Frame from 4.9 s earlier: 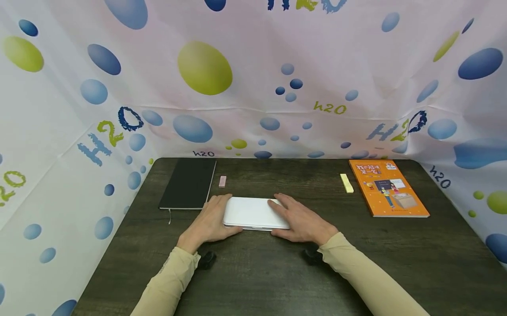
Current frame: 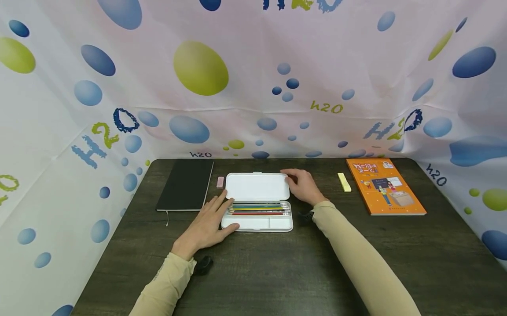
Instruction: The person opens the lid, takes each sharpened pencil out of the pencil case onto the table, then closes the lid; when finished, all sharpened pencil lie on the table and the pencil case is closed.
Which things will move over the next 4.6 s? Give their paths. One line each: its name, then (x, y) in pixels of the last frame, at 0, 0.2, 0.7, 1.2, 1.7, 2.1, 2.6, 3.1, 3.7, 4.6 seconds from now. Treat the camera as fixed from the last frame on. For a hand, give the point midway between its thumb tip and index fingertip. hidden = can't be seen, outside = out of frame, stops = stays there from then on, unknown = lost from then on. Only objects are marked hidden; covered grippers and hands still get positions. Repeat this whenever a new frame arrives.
yellow pencil: (257, 209) (257, 209) (257, 209) (257, 209) (257, 209) (258, 211) (258, 212) (258, 212) (263, 211) (294, 204)
right hand: (282, 175) (282, 175) (285, 174) (292, 184) (283, 208) (281, 213) (281, 216) (281, 216) (282, 213) (316, 205)

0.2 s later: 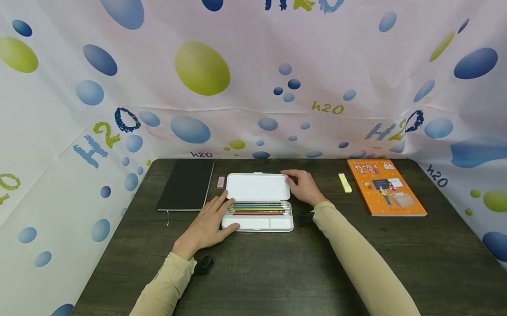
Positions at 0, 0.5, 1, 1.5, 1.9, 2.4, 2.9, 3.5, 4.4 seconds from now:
yellow pencil: (258, 209) (258, 209) (258, 209) (258, 209) (258, 211) (258, 212) (259, 212) (263, 211) (294, 204)
right hand: (283, 175) (286, 174) (293, 184) (283, 208) (282, 213) (281, 216) (282, 216) (283, 214) (317, 206)

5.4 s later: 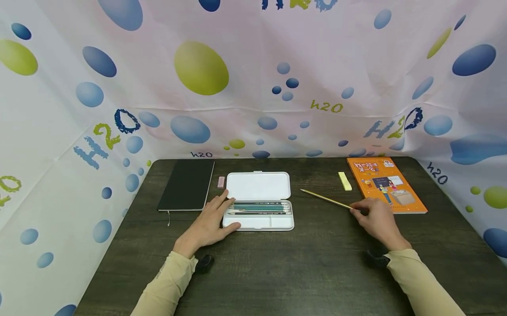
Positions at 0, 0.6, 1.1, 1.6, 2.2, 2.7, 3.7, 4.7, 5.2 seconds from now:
teal pencil: hidden hidden hidden (259, 208) (259, 209) (259, 209) (262, 211) (325, 203) (333, 208)
right hand: (352, 210) (351, 210) (320, 205) (285, 209) (281, 214) (281, 215) (282, 214) (340, 211) (350, 216)

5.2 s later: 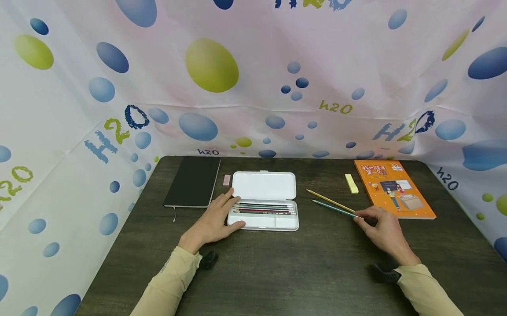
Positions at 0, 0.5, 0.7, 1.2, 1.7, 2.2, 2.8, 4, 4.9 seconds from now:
dark green striped pencil: hidden hidden hidden hidden hidden hidden (263, 206) (264, 209) (284, 210)
right hand: (356, 219) (354, 221) (354, 221) (351, 218) (325, 210) (294, 208) (283, 212) (284, 216) (299, 213)

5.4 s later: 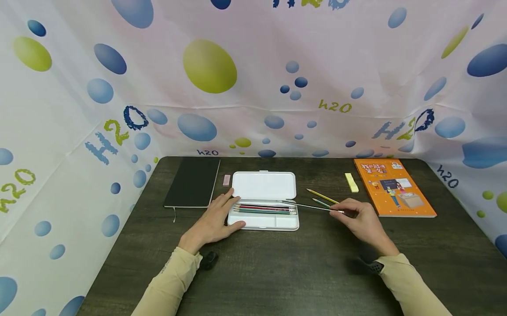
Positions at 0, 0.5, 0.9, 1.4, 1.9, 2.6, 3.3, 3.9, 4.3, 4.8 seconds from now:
dark green striped pencil: (314, 207) (333, 210) (333, 214) stops
right hand: (331, 212) (354, 218) (351, 225) (351, 225) (343, 219) (302, 211) (282, 212) (282, 212) (284, 215) (285, 215)

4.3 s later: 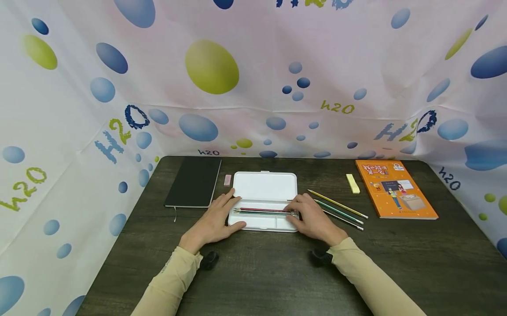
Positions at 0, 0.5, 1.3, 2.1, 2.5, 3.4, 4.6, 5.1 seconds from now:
black striped pencil: (265, 210) (266, 210) (278, 210) (329, 213) (332, 217) stops
right hand: (285, 216) (286, 216) (300, 213) (349, 221) (354, 228) (350, 231) (298, 213) (285, 214)

